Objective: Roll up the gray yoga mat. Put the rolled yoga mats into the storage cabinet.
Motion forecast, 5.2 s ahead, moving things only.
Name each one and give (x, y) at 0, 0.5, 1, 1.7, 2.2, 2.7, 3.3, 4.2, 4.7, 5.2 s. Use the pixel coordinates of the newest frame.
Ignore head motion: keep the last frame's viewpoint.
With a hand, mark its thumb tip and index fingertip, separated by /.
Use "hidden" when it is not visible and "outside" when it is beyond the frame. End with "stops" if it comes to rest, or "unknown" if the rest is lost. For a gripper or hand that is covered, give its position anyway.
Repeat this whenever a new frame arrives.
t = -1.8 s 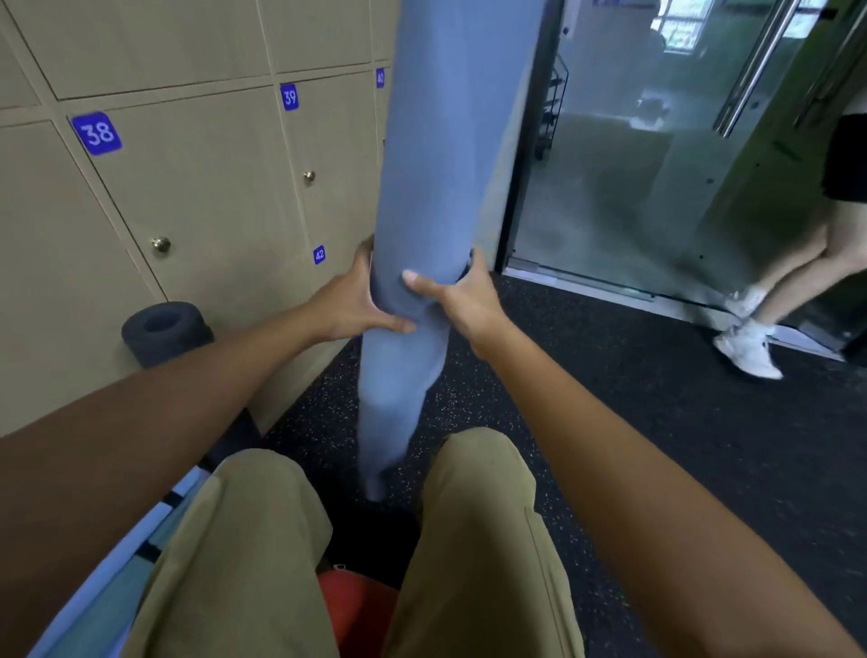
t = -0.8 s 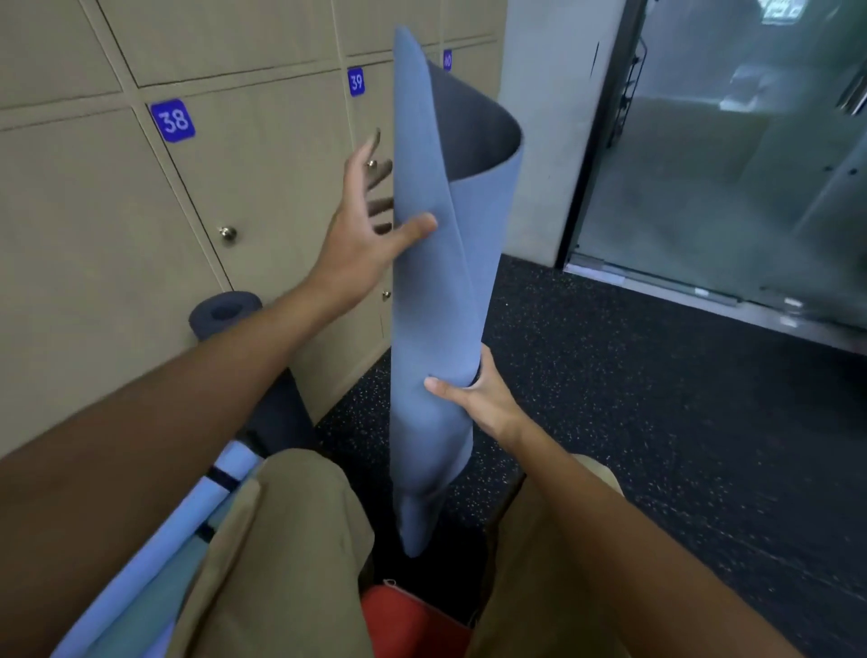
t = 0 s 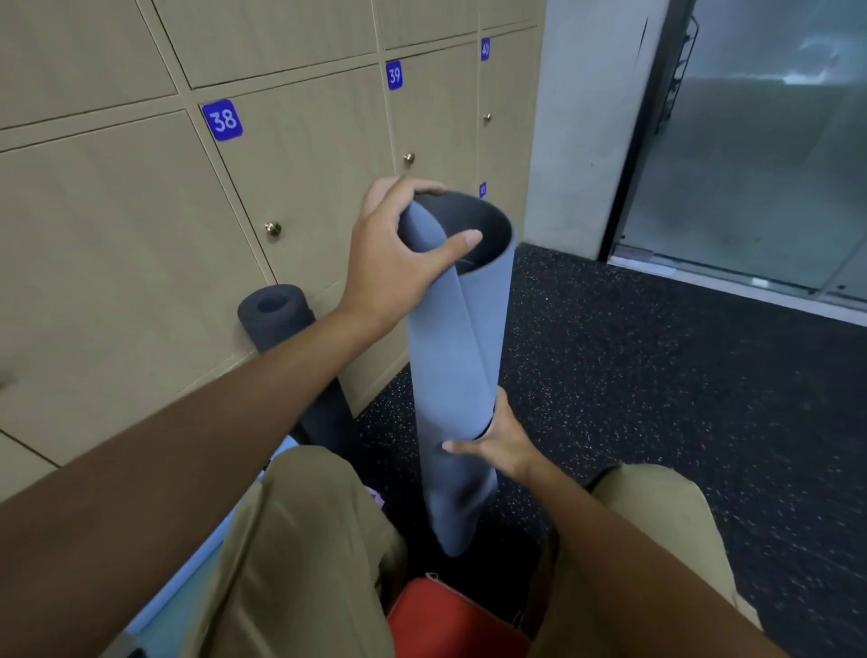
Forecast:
blue-gray rolled yoga mat: (457, 373) (458, 371) (457, 381) (459, 430) (449, 435) (448, 439) (369, 413) (339, 385) (347, 398) (368, 402)
wooden locker door 38: (318, 183) (318, 183) (318, 183) (318, 183) (318, 183) (318, 183) (318, 183) (306, 184) (322, 184) (382, 192)
left hand: (472, 235)/(444, 198) (481, 248)/(454, 202) (470, 309)/(486, 243) (478, 396)/(469, 322) (464, 406)/(479, 334) (470, 408)/(476, 352) (384, 364)/(374, 320) (353, 334)/(340, 307) (366, 352)/(350, 319) (399, 351)/(380, 313)
right hand: (440, 452)/(478, 385) (434, 410)/(485, 344) (449, 433)/(476, 358) (441, 451)/(466, 384) (440, 460)/(459, 397) (451, 465)/(453, 398) (450, 396)/(451, 377) (271, 249)/(265, 233) (304, 260)/(310, 242) (373, 252)/(397, 241)

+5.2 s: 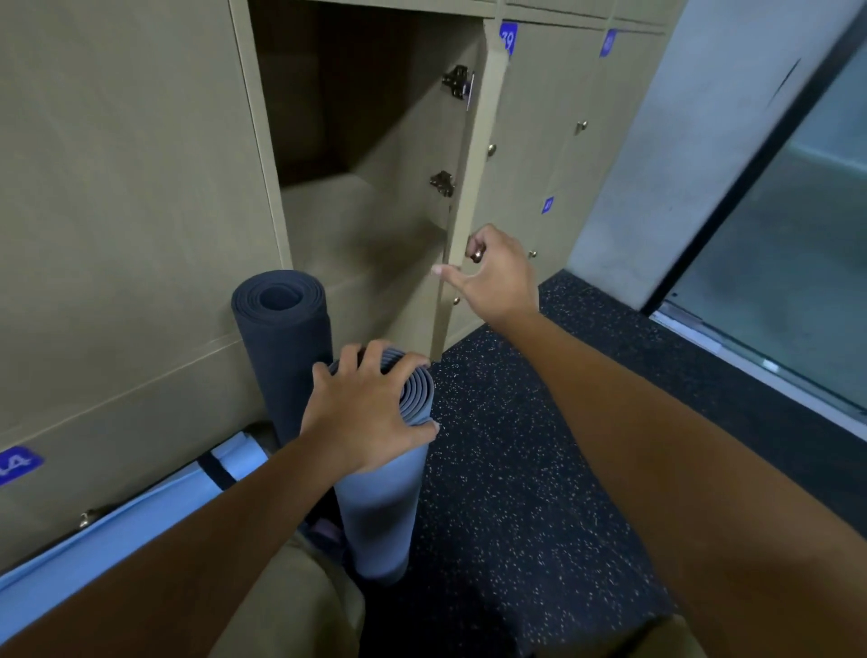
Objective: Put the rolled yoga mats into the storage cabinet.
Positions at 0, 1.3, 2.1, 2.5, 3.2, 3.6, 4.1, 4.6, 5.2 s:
blue-gray rolled yoga mat: (382, 482) (456, 520) (596, 487) (536, 414) (501, 264) (478, 210) (432, 185) (381, 173) (343, 157)
wooden locker door 38: (470, 190) (572, 177) stops
left hand: (441, 420)/(426, 355) (457, 411)/(444, 361) (517, 385)/(490, 319) (442, 320)/(405, 354) (453, 255)/(382, 265) (433, 211)/(379, 219) (404, 210)/(346, 181) (376, 197)/(317, 161) (336, 186)/(286, 127)
right hand: (435, 266)/(470, 259) (474, 434)/(471, 463) (474, 355)/(433, 372) (454, 359)/(423, 358) (441, 320)/(423, 334) (414, 281)/(420, 282) (401, 265)/(403, 260) (385, 306)/(394, 296) (392, 312)/(398, 301)

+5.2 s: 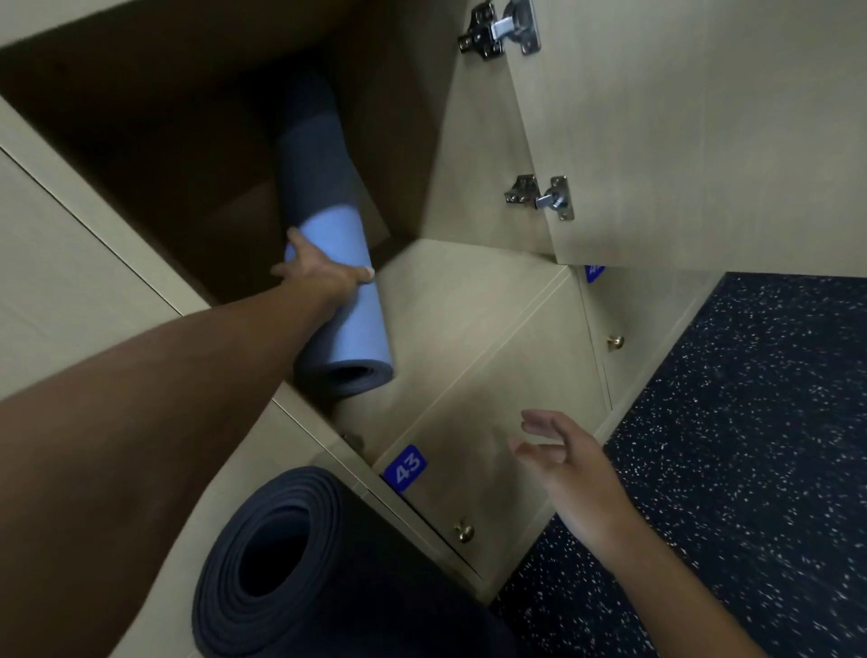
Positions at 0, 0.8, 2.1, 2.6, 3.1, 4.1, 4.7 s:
blue-gray rolled yoga mat: (328, 237) outside outside outside outside hidden hidden
black rolled yoga mat: (352, 590) (352, 590) (352, 590) (352, 590) (352, 590) (352, 590) (397, 619)
wooden locker door 38: (704, 122) (704, 122) (703, 7) (650, 134) (445, 190) (389, 243) (389, 243)
left hand: (374, 272)/(290, 232) (479, 257)/(459, 234) outside outside (403, 455)/(327, 353) (251, 407)/(239, 312) (359, 652)/(346, 478)
right hand: (512, 438)/(517, 411) (658, 435)/(661, 400) outside outside outside (536, 596)/(535, 523) (507, 549)/(479, 528)

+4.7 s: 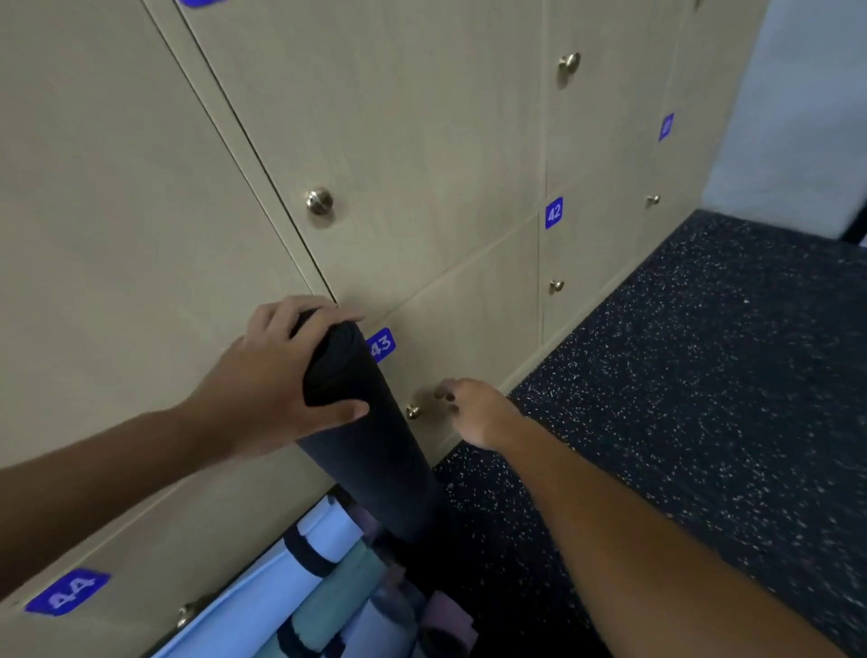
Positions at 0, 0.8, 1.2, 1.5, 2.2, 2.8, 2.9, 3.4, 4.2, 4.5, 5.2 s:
black rolled yoga mat: (368, 441) (357, 423) (366, 430) (367, 438) (426, 466) (539, 410) (521, 398) (469, 455) (475, 405) (453, 379) (414, 362)
wooden locker door 43: (461, 326) (466, 328) (496, 347) (519, 354) (607, 348) (647, 312) stops
left hand: (367, 410)/(361, 312) (350, 386)/(346, 309) (370, 386)/(358, 307) (371, 385)/(354, 312) (470, 420)/(450, 329) (572, 430)/(546, 332) (566, 452)/(543, 354) (496, 427)/(455, 394) (493, 357)/(445, 348) (476, 340)/(423, 328) (439, 326)/(393, 323)
right hand: (454, 407)/(434, 395) (439, 438)/(413, 415) (443, 441)/(481, 445) (485, 445)/(516, 455) (681, 420)/(723, 471) (578, 393)/(533, 474) (577, 382)/(512, 452) (484, 421)/(475, 441) (472, 406)/(485, 382) (477, 386)/(494, 379) (509, 416)/(516, 406)

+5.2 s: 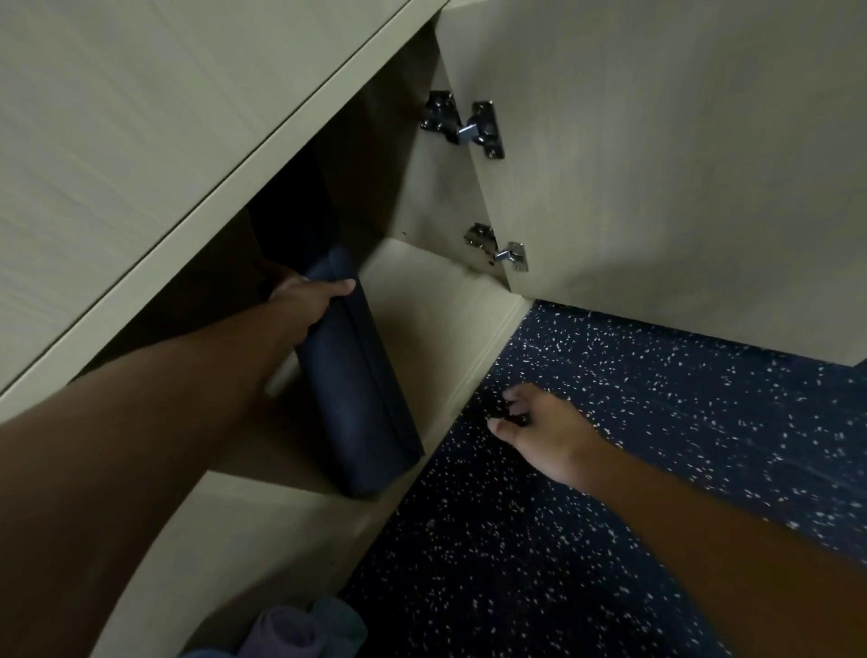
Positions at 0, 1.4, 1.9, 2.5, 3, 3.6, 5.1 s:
black rolled yoga mat: (339, 346) (385, 397) (385, 397) (385, 397) (385, 397) (348, 366) (299, 340)
wooden locker door 43: (677, 170) (677, 170) (751, 181) (708, 299) (581, 296) (529, 297) (507, 324)
left hand: (357, 284)/(300, 293) (630, 133)/(605, 14) outside outside/(798, 28) (521, 297)/(468, 176) (392, 401)/(317, 375) (339, 368)/(282, 382)
right hand: (490, 417)/(501, 391) (735, 308)/(742, 284) outside outside/(827, 419) (691, 493)/(669, 488) (604, 521)/(591, 495) (554, 541)/(537, 491)

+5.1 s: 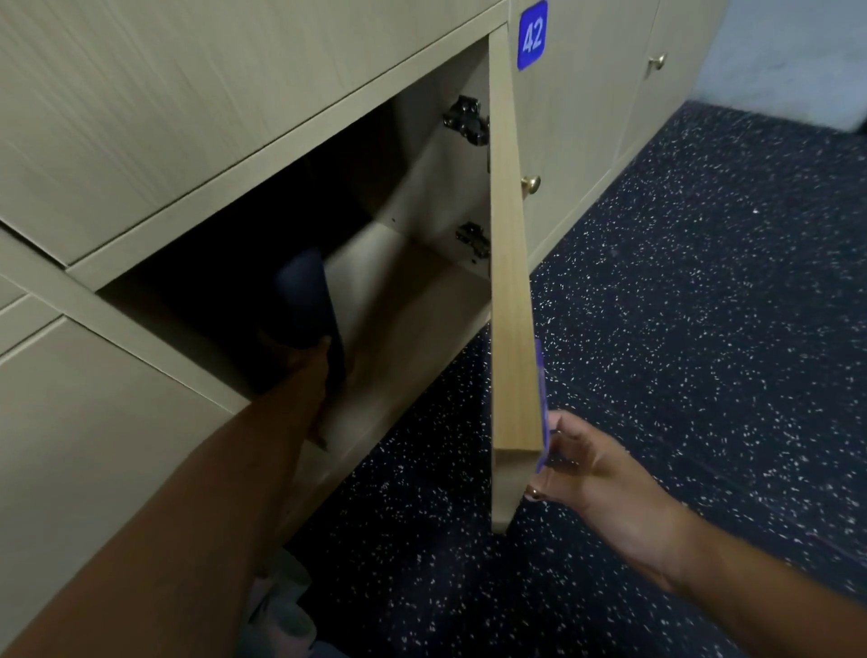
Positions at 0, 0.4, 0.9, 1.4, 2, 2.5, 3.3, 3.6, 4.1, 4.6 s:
black rolled yoga mat: (298, 292) (304, 300) (261, 306) (261, 306) hidden hidden hidden hidden hidden hidden
wooden locker door 43: (512, 292) (509, 295) (462, 279) (348, 261) (259, 274) (203, 360) stops
left hand: (323, 329)/(262, 335) (335, 343)/(259, 319) (359, 491)/(329, 450) (177, 639)/(138, 610) outside outside unknown
right hand: (520, 473)/(509, 436) (510, 469)/(506, 432) (467, 462)/(467, 434) (337, 462)/(372, 409) (248, 375)/(287, 357) (216, 371)/(263, 350) unknown

